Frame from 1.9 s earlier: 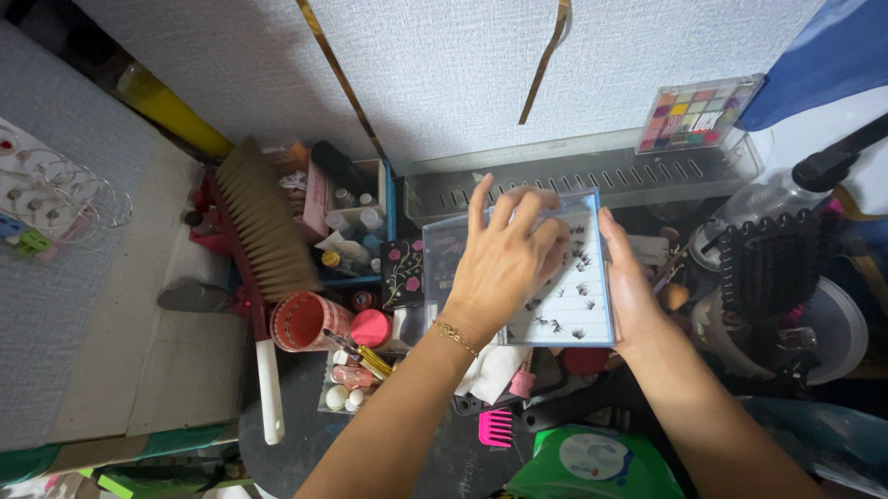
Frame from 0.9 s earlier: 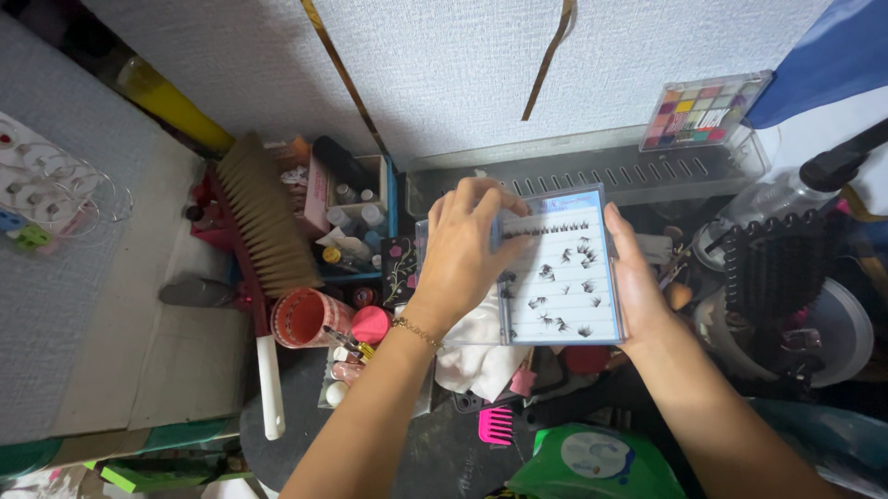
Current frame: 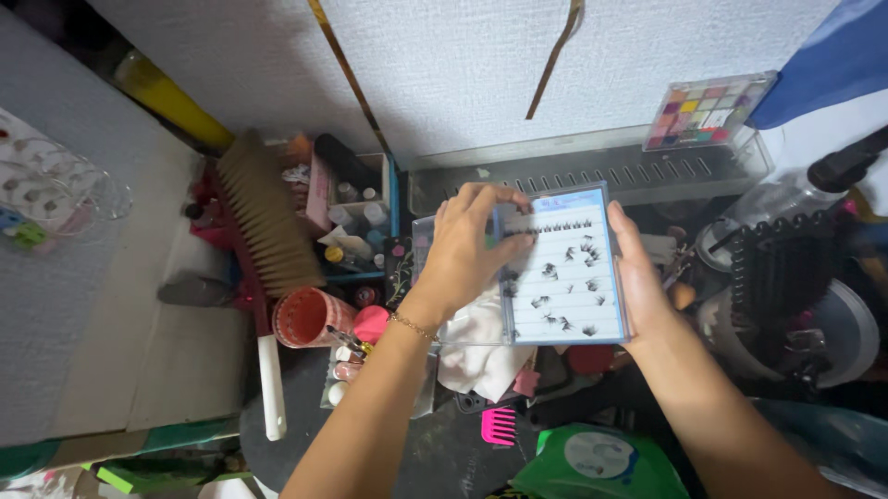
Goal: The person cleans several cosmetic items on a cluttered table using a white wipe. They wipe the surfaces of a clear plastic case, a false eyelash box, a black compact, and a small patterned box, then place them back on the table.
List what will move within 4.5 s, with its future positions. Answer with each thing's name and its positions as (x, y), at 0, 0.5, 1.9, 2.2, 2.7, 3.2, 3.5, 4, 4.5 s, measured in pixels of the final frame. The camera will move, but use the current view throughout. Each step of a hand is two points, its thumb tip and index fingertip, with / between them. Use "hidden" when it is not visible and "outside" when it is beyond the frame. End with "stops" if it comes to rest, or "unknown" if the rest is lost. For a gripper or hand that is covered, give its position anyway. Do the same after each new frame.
left hand: (526, 244)/(519, 206) (524, 248)/(517, 212) (521, 240)/(511, 190) (510, 215)/(506, 192) (581, 249)/(583, 230) (579, 245)/(583, 228) (577, 244)/(572, 227) (546, 232)/(545, 217) (535, 235)/(531, 196)

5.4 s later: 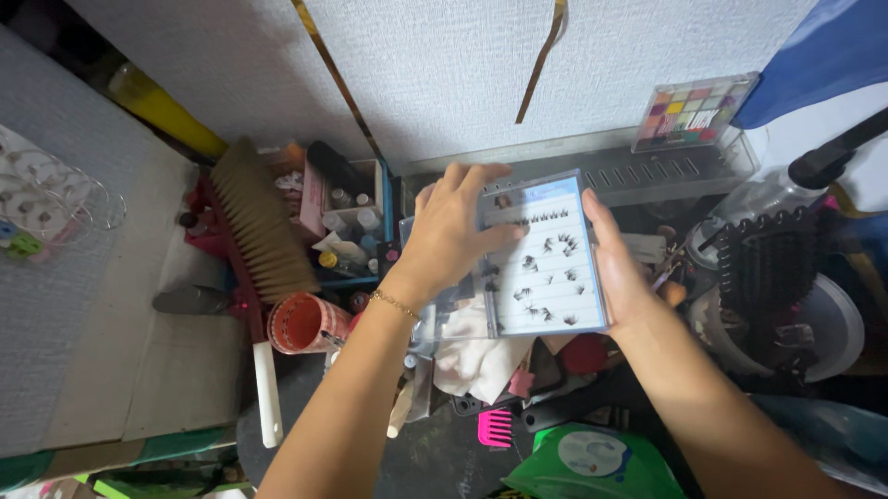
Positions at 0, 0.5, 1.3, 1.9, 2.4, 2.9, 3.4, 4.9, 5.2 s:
left hand: (520, 235)/(505, 169) (509, 216)/(503, 181) (536, 250)/(539, 230) (530, 227)/(531, 208) (542, 244)/(541, 224) (531, 239)/(534, 221) (543, 251)/(544, 239) (518, 231)/(509, 228) (520, 231)/(511, 229)
right hand: (592, 195)/(529, 216) (590, 199)/(530, 216) (586, 197)/(539, 206) (581, 191)/(569, 150) (569, 194)/(556, 159) (581, 194)/(561, 161) (582, 195)/(562, 159) (569, 207)/(556, 167) (570, 206)/(557, 165)

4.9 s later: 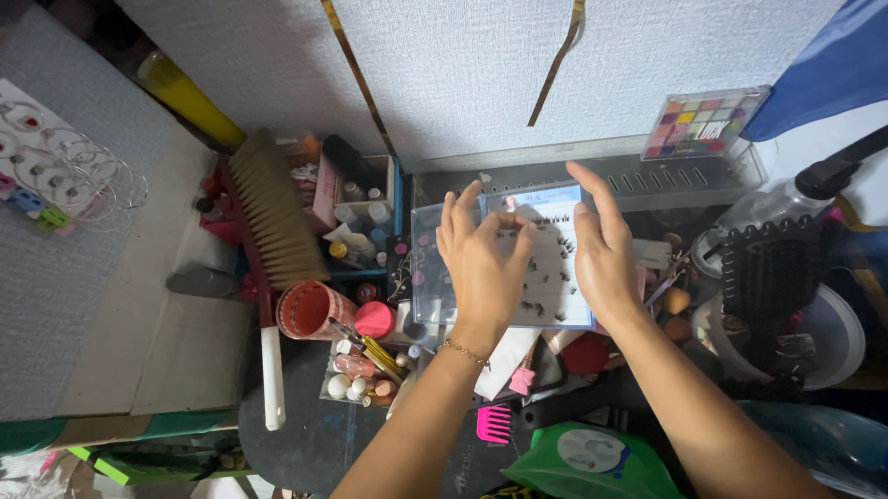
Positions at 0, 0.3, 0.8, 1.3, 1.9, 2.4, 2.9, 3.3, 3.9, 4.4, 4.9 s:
left hand: (530, 231)/(521, 228) (532, 232)/(522, 229) (538, 236)/(520, 233) (530, 233)/(505, 219) (530, 236)/(501, 210) (531, 234)/(502, 208) (552, 245)/(537, 228) (541, 235)/(532, 227) (542, 238)/(531, 225) (559, 238)/(548, 232) (534, 240)/(529, 231)

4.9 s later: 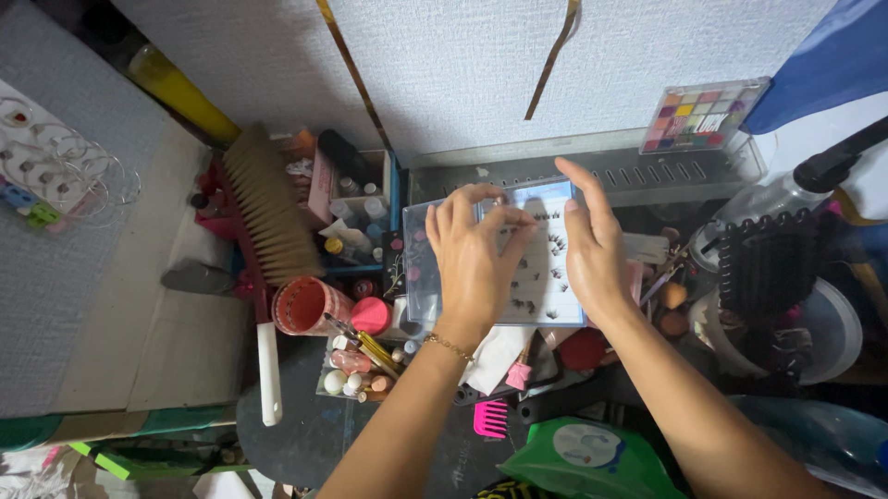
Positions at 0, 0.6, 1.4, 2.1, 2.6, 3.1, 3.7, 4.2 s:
clear and blue false eyelash box: (505, 255) (502, 253) (502, 258) (504, 256) (504, 252) (503, 250) (505, 250) (539, 232)
left hand: (529, 233)/(524, 223) (530, 235)/(521, 223) (528, 238)/(493, 166) (524, 231)/(498, 172) (513, 213)/(489, 166) (511, 247)/(525, 225) (518, 249)/(526, 221) (496, 249)/(493, 232)
right hand: (571, 205)/(559, 165) (570, 204)/(557, 164) (566, 209)/(551, 170) (564, 205)/(552, 166) (572, 203)/(559, 162) (573, 202)/(560, 160) (578, 199)/(564, 160) (626, 187)/(617, 145)

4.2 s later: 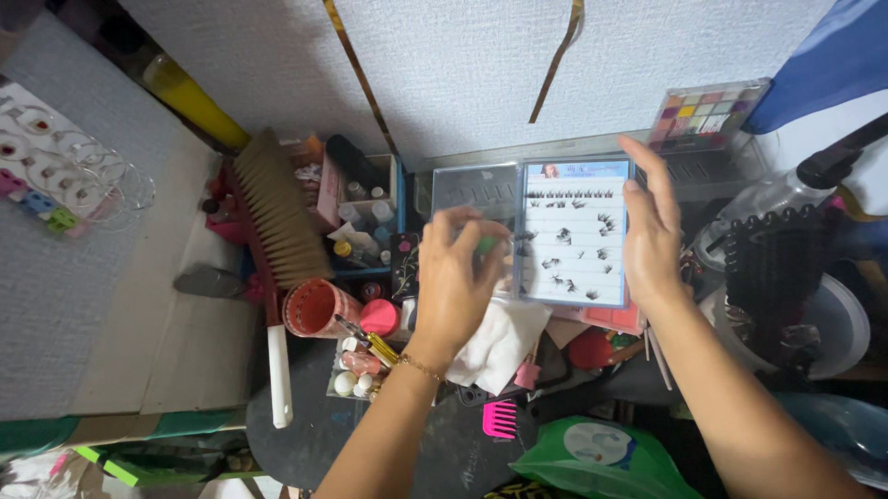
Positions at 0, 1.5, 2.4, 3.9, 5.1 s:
clear and blue false eyelash box: (544, 231) (538, 230) (536, 233) (536, 223) (528, 241)
left hand: (501, 249)/(498, 233) (500, 236)/(512, 228) (505, 205)/(513, 212) (563, 216)/(582, 206) (539, 248)/(573, 213)
right hand: (630, 186)/(620, 145) (616, 184)/(605, 138) (615, 190)/(606, 148) (618, 189)/(615, 144) (606, 192)/(597, 153)

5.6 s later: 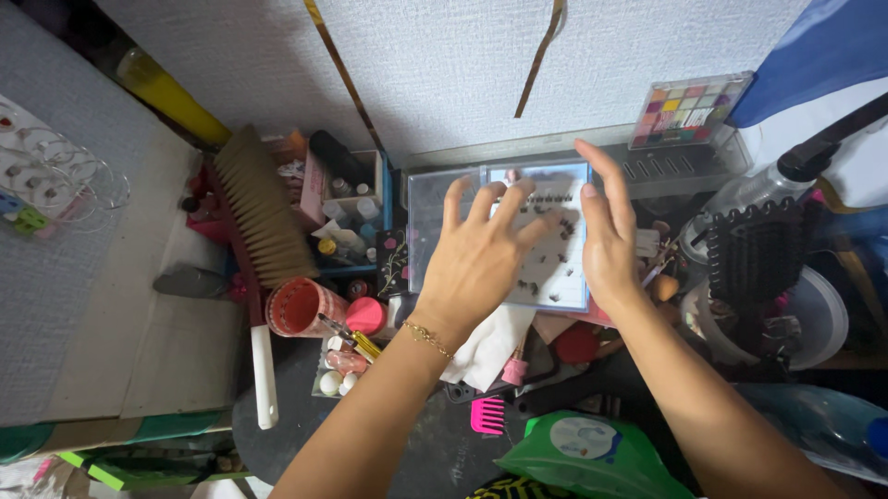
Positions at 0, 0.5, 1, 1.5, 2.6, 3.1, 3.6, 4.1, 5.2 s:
clear and blue false eyelash box: (509, 236) (506, 233) (505, 233) (521, 220) (524, 222) (522, 220) (521, 220) (517, 220) (510, 216)
left hand: (521, 243)/(554, 213) (513, 240)/(551, 209) (520, 238)/(548, 203) (489, 235)/(493, 214) (500, 240)/(498, 228) (575, 287)/(577, 271) (571, 272)/(560, 252) (574, 273)/(568, 256) (559, 273)/(560, 261)
right hand: (587, 189)/(578, 149) (575, 193)/(581, 142) (575, 198)/(577, 145) (602, 179)/(598, 134) (601, 182)/(596, 140) (604, 181)/(598, 140) (607, 180)/(601, 138) (600, 178)/(593, 134) (596, 173)/(588, 131)

